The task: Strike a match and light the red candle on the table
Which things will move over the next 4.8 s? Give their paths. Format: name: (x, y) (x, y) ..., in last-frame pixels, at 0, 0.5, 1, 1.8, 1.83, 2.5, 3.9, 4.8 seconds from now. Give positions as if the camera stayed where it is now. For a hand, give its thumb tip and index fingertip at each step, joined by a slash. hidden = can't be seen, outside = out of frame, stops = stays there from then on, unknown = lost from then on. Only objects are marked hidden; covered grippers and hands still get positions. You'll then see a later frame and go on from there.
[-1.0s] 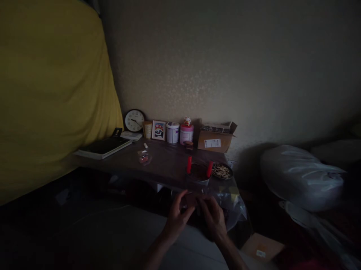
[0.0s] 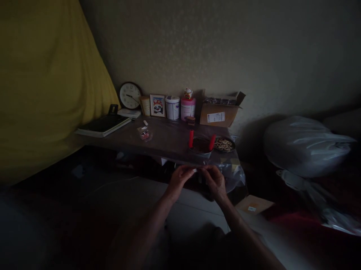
small matchbox: (193, 170) (191, 168) (191, 162) (194, 154) (195, 155) (191, 156) (189, 157) (180, 153)
wooden match: hidden (205, 165) hidden hidden hidden hidden (212, 153) (215, 152)
left hand: (193, 171)/(193, 167) (190, 168)/(192, 165) (191, 161)/(194, 159) (193, 154)/(195, 153) (194, 154)/(196, 154) (189, 156)/(192, 155) (188, 157)/(189, 155) (179, 153)/(180, 152)
right hand: (204, 170)/(203, 169) (208, 167)/(208, 167) (207, 163)/(203, 160) (217, 156)/(215, 155) (216, 156)/(214, 155) (213, 159)/(210, 157) (217, 156)/(215, 155) (221, 155)/(218, 155)

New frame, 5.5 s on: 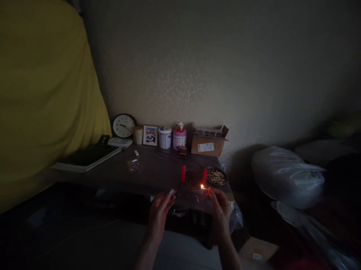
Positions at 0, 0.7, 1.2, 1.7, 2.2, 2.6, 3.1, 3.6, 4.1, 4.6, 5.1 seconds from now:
wooden match: (205, 188) (200, 181) (192, 170) (189, 165) (187, 164) (187, 164) (185, 165) (186, 164) (186, 165) (226, 171) (232, 182)
right hand: (211, 192)/(209, 193) (206, 184)/(206, 185) (197, 173)/(197, 174) (193, 168)/(193, 169) (191, 167)/(192, 168) (190, 166)/(191, 168) (189, 167)/(190, 168) (190, 167)/(190, 169) (190, 167)/(190, 168) (227, 171)/(227, 176) (235, 183)/(235, 184)

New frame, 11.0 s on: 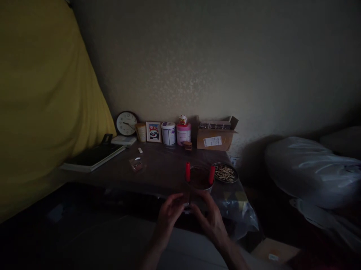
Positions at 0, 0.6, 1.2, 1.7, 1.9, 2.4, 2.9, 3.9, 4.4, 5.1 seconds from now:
wooden match: hidden hidden (200, 198) (197, 191) (197, 191) (198, 194) (198, 193) hidden hidden hidden
right hand: (195, 204)/(195, 193) (209, 193)/(207, 190) (204, 195)/(202, 193) (202, 195)/(201, 191) (203, 195)/(202, 191) (200, 197)/(200, 196) (202, 197)/(200, 195) (195, 203)/(190, 197) stops

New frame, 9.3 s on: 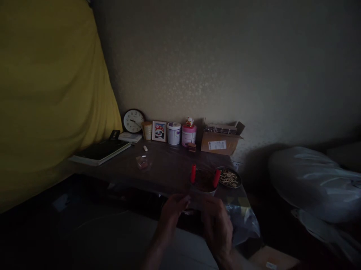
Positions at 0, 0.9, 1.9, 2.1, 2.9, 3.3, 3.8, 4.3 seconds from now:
small matchbox: (187, 199) (178, 192) (178, 193) (179, 193) (177, 192) stops
wooden match: hidden (209, 188) (209, 190) (208, 189) (202, 184) (200, 176) (199, 169) (197, 167)
left hand: (185, 199)/(186, 197) (176, 194)/(179, 191) (175, 194)/(177, 192) stops
right hand: (202, 205)/(197, 200) (216, 193)/(212, 192) (214, 194)/(212, 192) (213, 194)/(211, 193) (209, 189)/(209, 189) (205, 180)/(205, 179) (204, 171)/(204, 172) (201, 168)/(201, 169)

